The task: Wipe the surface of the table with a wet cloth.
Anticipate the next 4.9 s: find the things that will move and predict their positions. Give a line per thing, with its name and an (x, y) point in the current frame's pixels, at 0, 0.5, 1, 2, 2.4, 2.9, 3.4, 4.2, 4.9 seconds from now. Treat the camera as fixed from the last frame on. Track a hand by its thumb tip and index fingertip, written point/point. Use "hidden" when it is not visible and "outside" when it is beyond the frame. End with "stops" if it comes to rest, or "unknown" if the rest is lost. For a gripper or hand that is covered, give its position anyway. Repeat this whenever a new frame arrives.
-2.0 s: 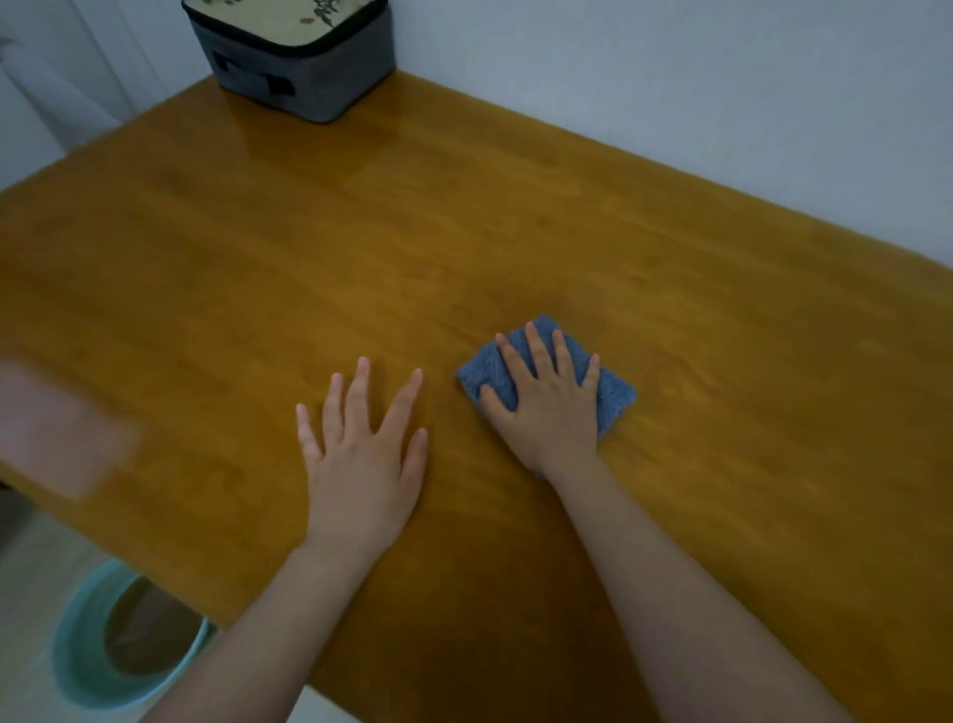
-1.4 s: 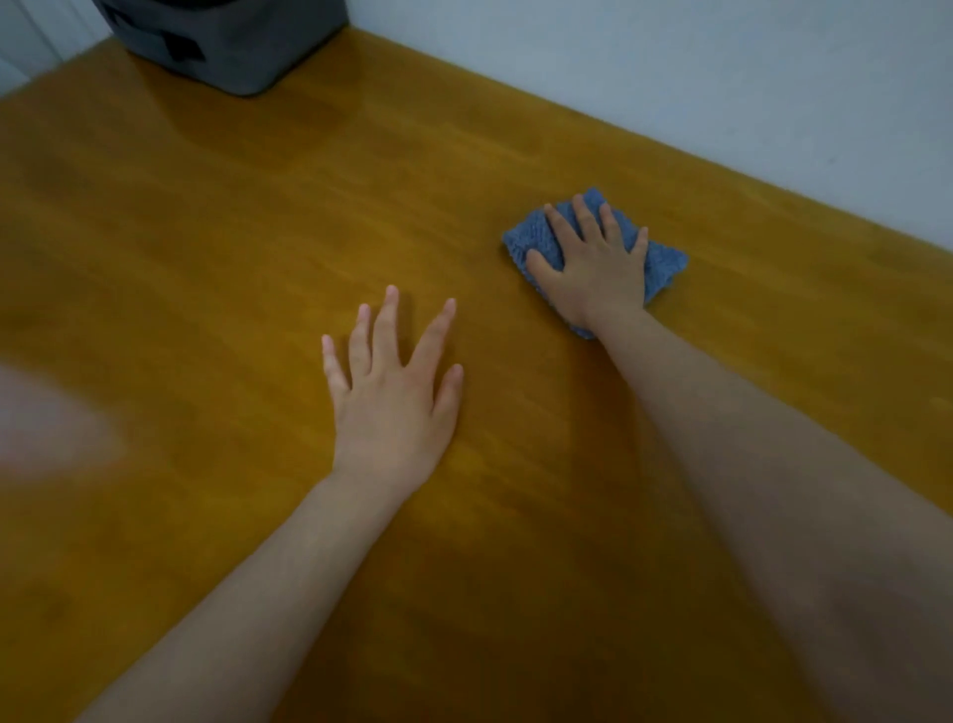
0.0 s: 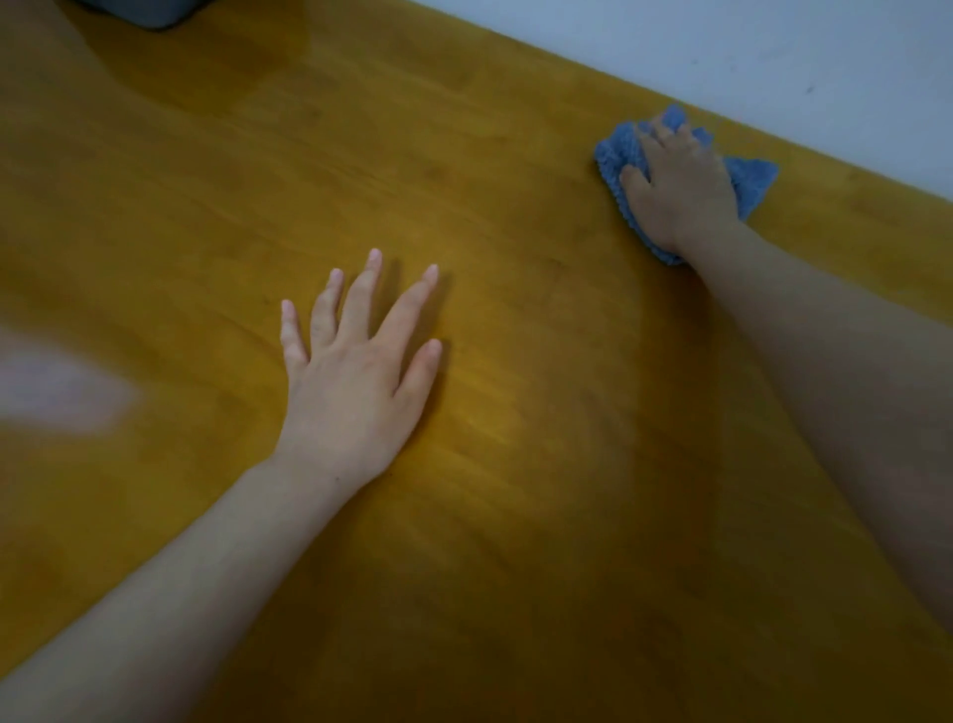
blue cleaning cloth: (681, 182) (514, 387) (244, 701) outside outside outside outside outside (352, 627)
left hand: (434, 333)/(430, 259) (305, 463)/(297, 371) outside/(65, 596) outside outside unknown
right hand: (627, 163)/(645, 122) (448, 387)/(454, 320) outside/(161, 637) outside outside unknown

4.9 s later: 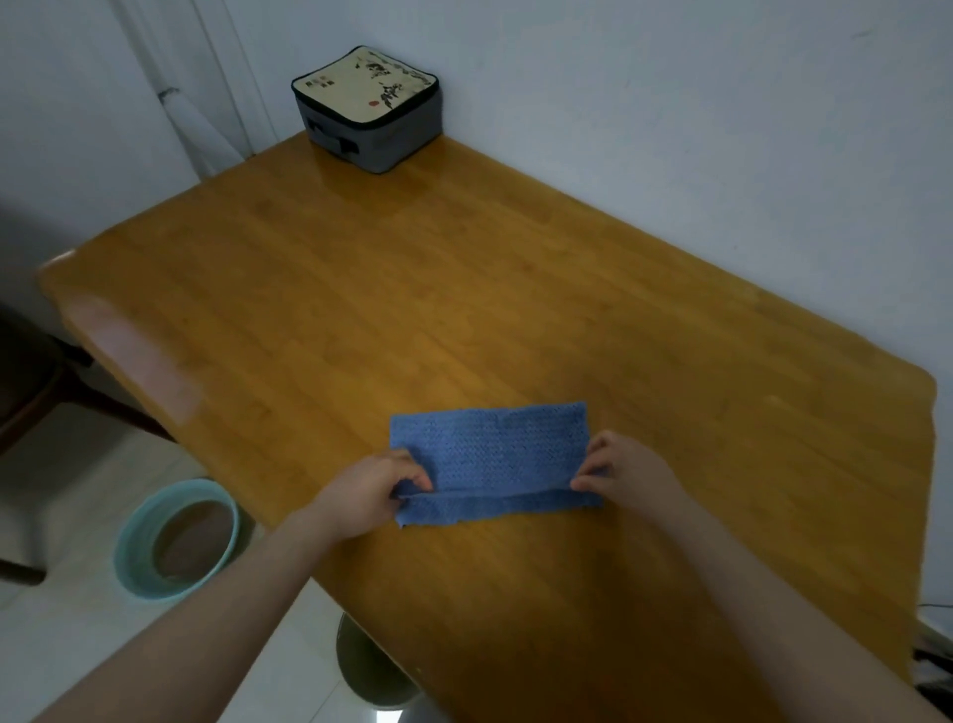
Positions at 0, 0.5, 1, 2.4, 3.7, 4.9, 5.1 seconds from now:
blue cleaning cloth: (493, 462) (487, 464) (429, 464) (423, 578) (573, 477) (683, 320) (691, 299)
left hand: (398, 502)/(427, 495) (401, 519)/(429, 502) (349, 528)/(371, 510) (354, 582)/(343, 528) (498, 553)/(472, 508) (629, 419)/(595, 394) (657, 379)/(625, 355)
right hand: (567, 481)/(574, 480) (575, 463)/(585, 468) (416, 437)/(420, 441) (364, 587)/(363, 531) (538, 489)/(521, 443) (664, 326)/(640, 298) (673, 307)/(650, 280)

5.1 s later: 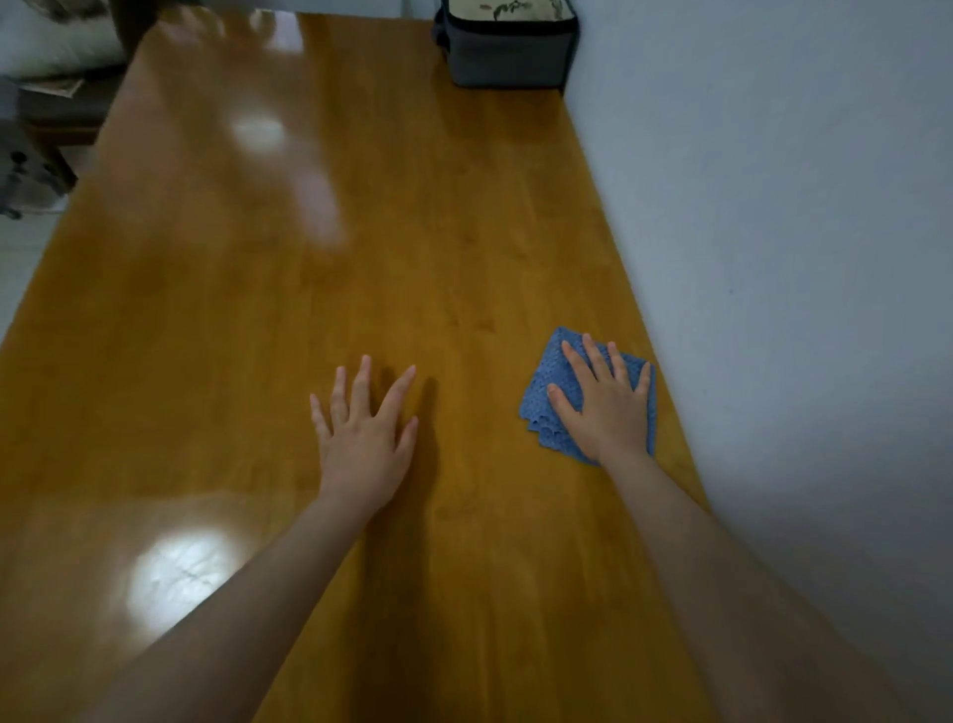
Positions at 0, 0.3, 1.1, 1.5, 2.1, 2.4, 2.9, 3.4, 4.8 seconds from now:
blue cleaning cloth: (590, 397) (610, 374) (637, 462) (527, 456) (278, 505) (140, 518) outside outside (325, 578)
left hand: (414, 413)/(408, 362) (432, 414)/(425, 363) (459, 485)/(452, 426) (378, 474)/(365, 420) (110, 504)/(108, 449) outside outside outside (174, 607)/(169, 540)
right hand: (554, 384)/(569, 342) (574, 361)/(587, 320) (596, 455)/(605, 404) (482, 448)/(496, 396) (220, 510)/(245, 444) (70, 524)/(102, 456) outside outside (265, 583)/(283, 511)

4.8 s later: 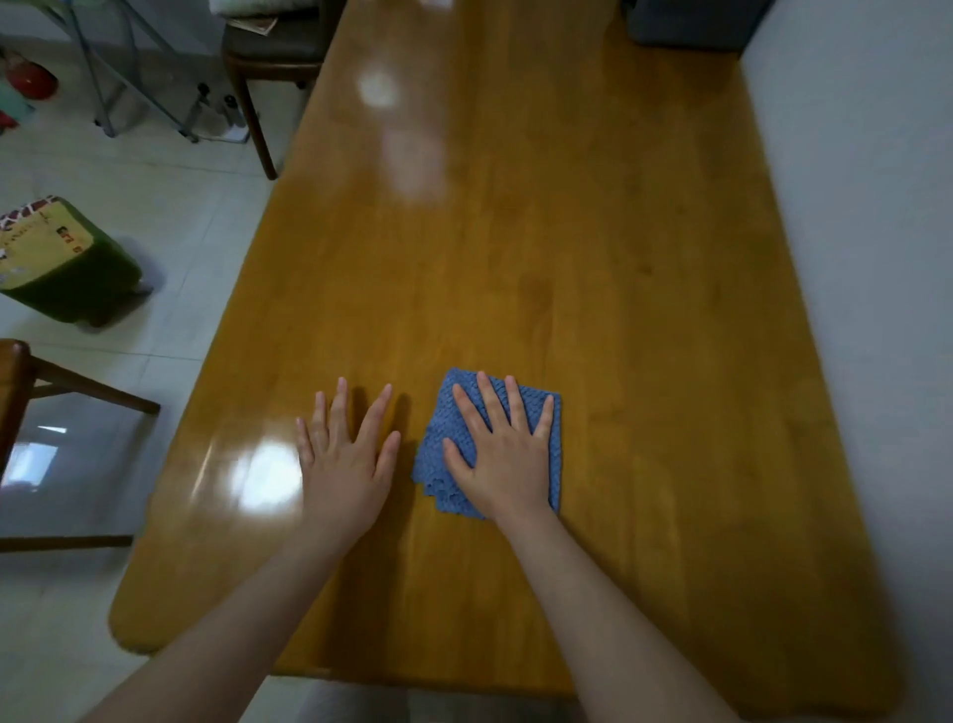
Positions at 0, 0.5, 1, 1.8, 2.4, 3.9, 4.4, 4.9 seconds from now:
blue cleaning cloth: (493, 446) (606, 449) (731, 457) (797, 498) (799, 558) (358, 518) (247, 496) (209, 488)
left hand: (394, 432)/(384, 388) (496, 448)/(489, 401) (594, 448)/(574, 397) (641, 491)/(617, 430) (625, 524)/(602, 461) (211, 486)/(212, 433) (112, 476)/(122, 426) (64, 503)/(83, 445)
right hand: (449, 437)/(463, 388) (566, 436)/(580, 388) (691, 443)/(700, 396) (755, 481)/(766, 432) (757, 536)/(767, 488) (315, 505)/(349, 449) (201, 484)/(244, 429) (156, 470)/(204, 419)

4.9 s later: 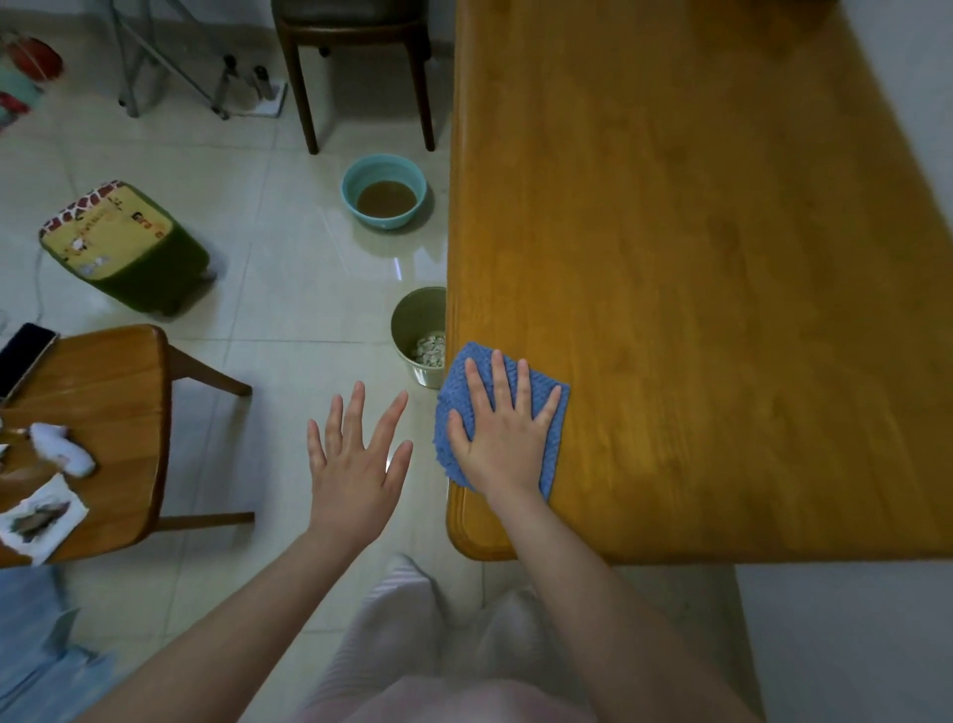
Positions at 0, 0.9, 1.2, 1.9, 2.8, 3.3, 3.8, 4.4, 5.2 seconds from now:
blue cleaning cloth: (502, 422) (547, 499) (669, 503) (886, 499) outside (904, 414) (671, 434) (522, 390) (447, 193)
left hand: (406, 440)/(395, 391) (478, 439)/(463, 391) (574, 446)/(550, 399) (738, 428)/(712, 379) (874, 443)/(829, 393) (765, 461)/(730, 413) (551, 466)/(520, 417) (390, 399)/(369, 348) (263, 170)/(270, 142)
right hand: (457, 409)/(476, 364) (503, 498)/(515, 442) (626, 504)/(629, 449) (842, 496)/(841, 446) outside (868, 400)/(867, 356) (629, 423)/(644, 377) (482, 374)/(499, 342) (444, 150)/(456, 149)

